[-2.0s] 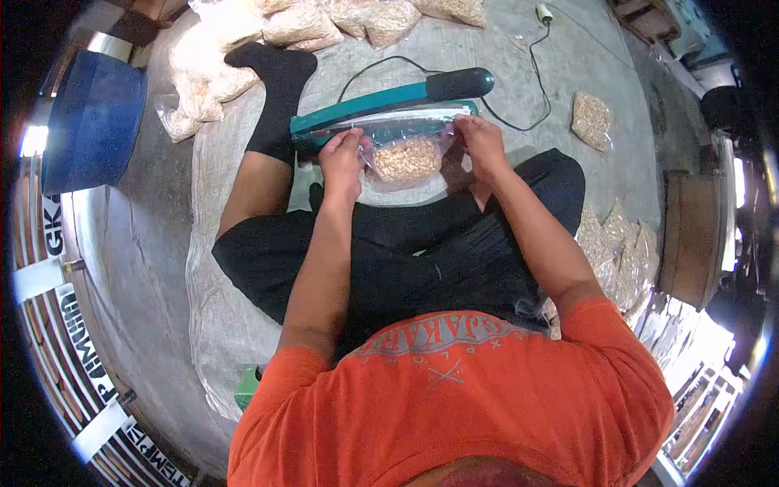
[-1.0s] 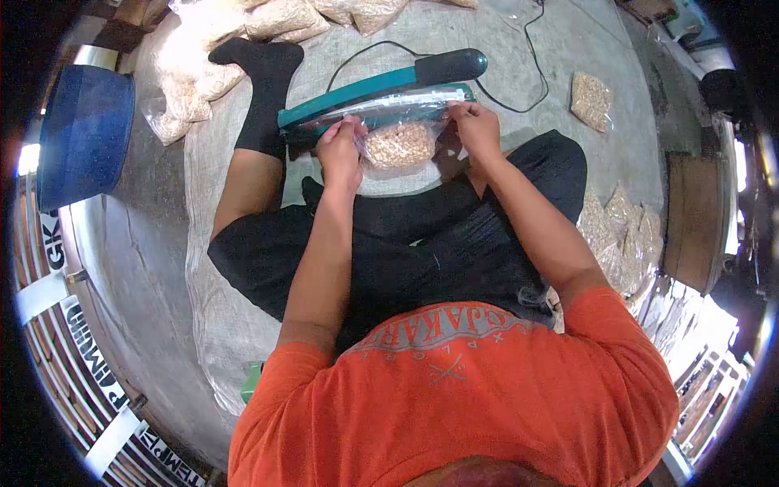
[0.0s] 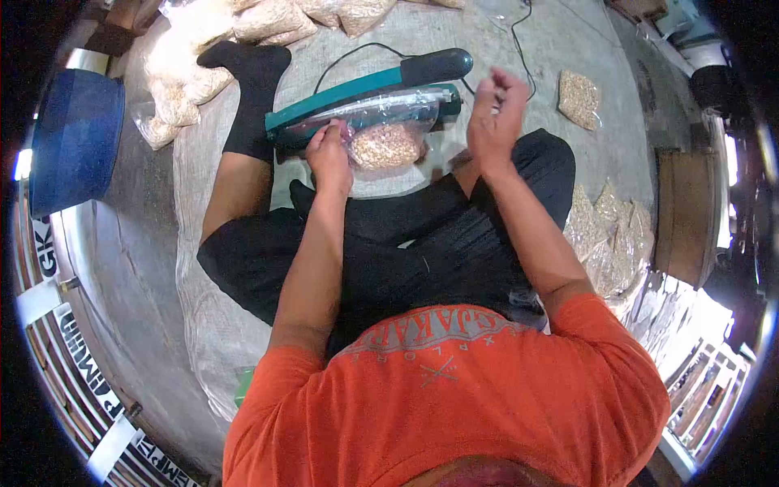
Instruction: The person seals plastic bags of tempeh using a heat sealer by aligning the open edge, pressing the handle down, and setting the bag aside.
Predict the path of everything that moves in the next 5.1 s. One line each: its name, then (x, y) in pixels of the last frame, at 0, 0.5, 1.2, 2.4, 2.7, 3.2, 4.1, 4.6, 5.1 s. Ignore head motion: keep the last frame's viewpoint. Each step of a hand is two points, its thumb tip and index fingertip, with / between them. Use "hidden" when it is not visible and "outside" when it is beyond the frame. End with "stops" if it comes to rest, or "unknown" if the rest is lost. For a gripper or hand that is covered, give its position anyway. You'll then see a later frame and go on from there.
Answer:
clear plastic bag of tempeh soybeans: (387, 144) (386, 143) (385, 144) (386, 144) (386, 144) (386, 144) (387, 142) (405, 151) (505, 225)
left hand: (335, 118)/(341, 117) (336, 119)/(340, 118) (338, 120)/(342, 119) (316, 132)/(321, 130) (313, 132)/(317, 130) (316, 132)/(321, 129) (338, 122)/(341, 122) (389, 140)/(388, 136) (439, 166)/(497, 171)
right hand: (481, 78)/(485, 71) (449, 78)/(449, 60) (447, 88)/(446, 74) (446, 89)/(443, 74) (446, 89)/(442, 74) (449, 89)/(448, 74) (432, 107)/(435, 112) (425, 182)/(416, 183) (569, 248)/(554, 199)

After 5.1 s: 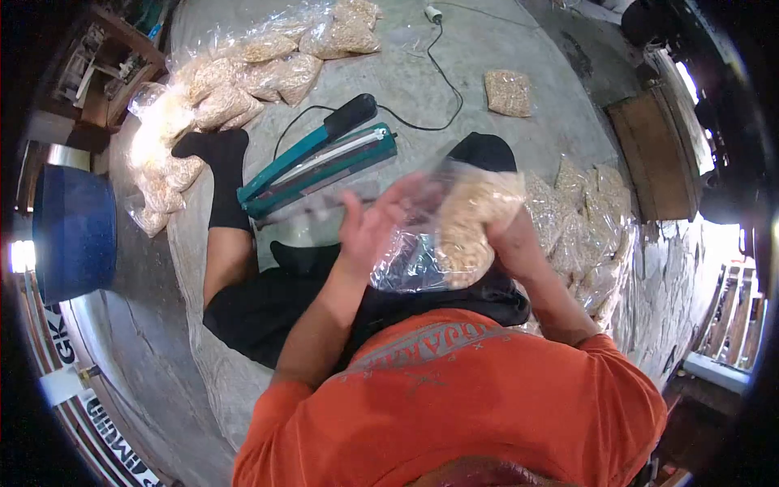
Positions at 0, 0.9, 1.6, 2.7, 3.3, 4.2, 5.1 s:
clear plastic bag of tempeh soybeans: (460, 229) (486, 197) (491, 75) stops
clear plastic bag of tempeh soybeans: (351, 38) hidden (343, 36) (340, 213) (346, 209) (345, 204) (345, 196)
left hand: (355, 193)/(411, 182) (525, 246)/(510, 192) (406, 232)/(405, 208) (297, 213)/(299, 210) (292, 194)/(297, 191) (291, 192)/(298, 192) (296, 182)/(301, 180)
right hand: (489, 222)/(477, 188) (518, 199)/(521, 203) (338, 44)/(354, 34) (373, 170)/(372, 175) (369, 148)/(366, 153) (367, 145)/(367, 152) (373, 140)/(380, 144)

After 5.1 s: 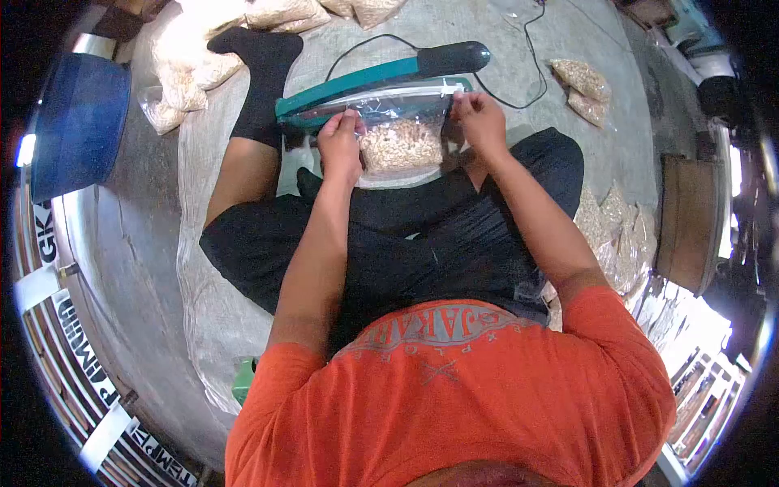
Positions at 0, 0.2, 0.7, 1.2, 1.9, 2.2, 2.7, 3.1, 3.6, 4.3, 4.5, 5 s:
right hand: (455, 94)/(458, 100) (428, 119)/(438, 127) (451, 93)/(447, 104) (444, 90)/(444, 103) (445, 92)/(446, 101) (448, 89)/(451, 98) (476, 81)/(481, 78) (457, 73)/(458, 52) (456, 81)/(458, 65) stops

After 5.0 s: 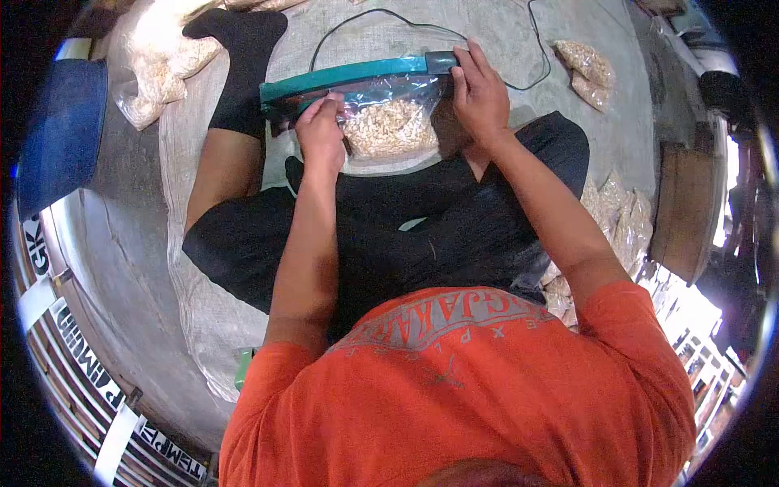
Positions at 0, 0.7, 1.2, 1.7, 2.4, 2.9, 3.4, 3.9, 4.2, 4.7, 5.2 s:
clear plastic bag of tempeh soybeans: (389, 127) (391, 121) (384, 119) (480, 142) (540, 180) (536, 175) (615, 76) (583, 17) stops
clear plastic bag of tempeh soybeans: outside outside outside outside outside outside outside outside outside (507, 208) (391, 150)
left hand: (334, 93)/(340, 94) (333, 91)/(340, 92) (336, 92)/(344, 94) (534, 228)/(535, 218) (566, 196)/(557, 153) (588, 272)/(598, 211) (506, 253)/(511, 206) (466, 188)/(475, 157) (469, 191)/(477, 163) (455, 152)/(445, 125) (337, 124)/(340, 117)
right hand: (457, 67)/(459, 47) (468, 70)/(490, 54) (440, 87)/(440, 93) (509, 210)/(473, 188) (582, 217)/(588, 212) (589, 222)/(580, 227) (641, 57)/(653, 50) outside outside (549, 167)/(556, 152) (454, 108)/(450, 103)

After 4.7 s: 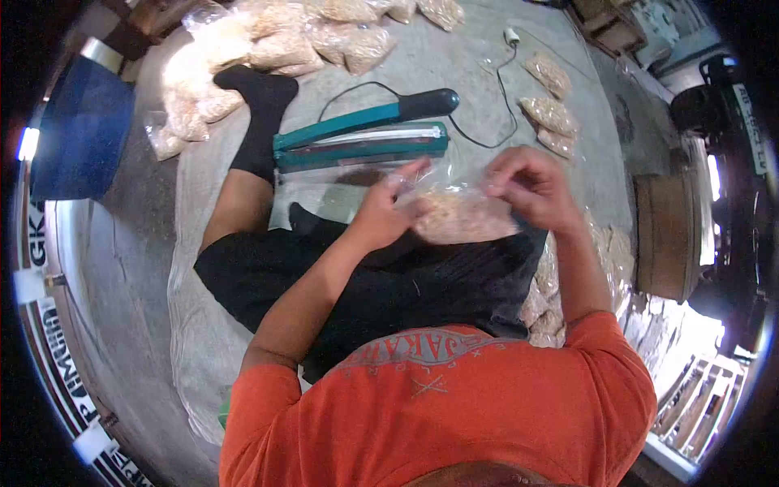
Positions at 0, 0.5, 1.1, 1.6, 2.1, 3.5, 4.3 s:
clear plastic bag of tempeh soybeans: (460, 214) (378, 193) (381, 189) (379, 186) (380, 184) stops
left hand: (425, 186)/(418, 169) (337, 171)/(339, 167) (334, 164)/(335, 165) (333, 159)/(336, 161) (335, 160)/(342, 159) (337, 149)/(342, 150) (338, 149)/(343, 149)
right hand: (492, 182)/(494, 170) (428, 160)/(426, 157) (422, 148)/(417, 152) (427, 141)/(420, 148) (426, 143)/(419, 150) (423, 133)/(414, 142) (437, 105)/(447, 81)

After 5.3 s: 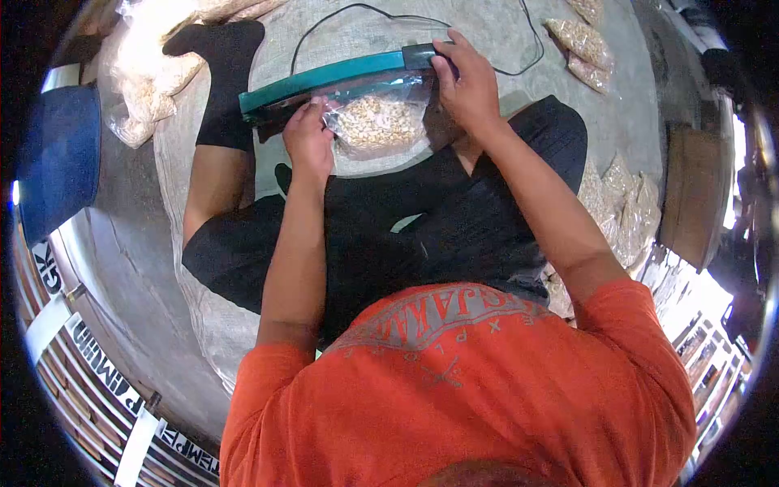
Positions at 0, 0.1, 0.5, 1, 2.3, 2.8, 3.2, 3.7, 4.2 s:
clear plastic bag of tempeh soybeans: (377, 121) (378, 121) (377, 120) (376, 120) (371, 123) (401, 140) (565, 247) (577, 207) (567, 168)
left hand: (317, 97)/(324, 96) (315, 96)/(323, 95) (315, 97)/(323, 96) (318, 97)/(324, 96) (312, 95)/(320, 96) (379, 132)/(382, 125) (477, 254)/(528, 211) (575, 243)/(579, 185) (576, 253)/(580, 188)
right hand: (436, 57)/(438, 41) (436, 59)/(437, 42) (435, 58)/(434, 40) (435, 58)/(434, 40) (427, 75)/(426, 88) (437, 155)/(425, 157) (593, 268)/(563, 211) (574, 221)/(576, 222) (606, 154)/(606, 157)

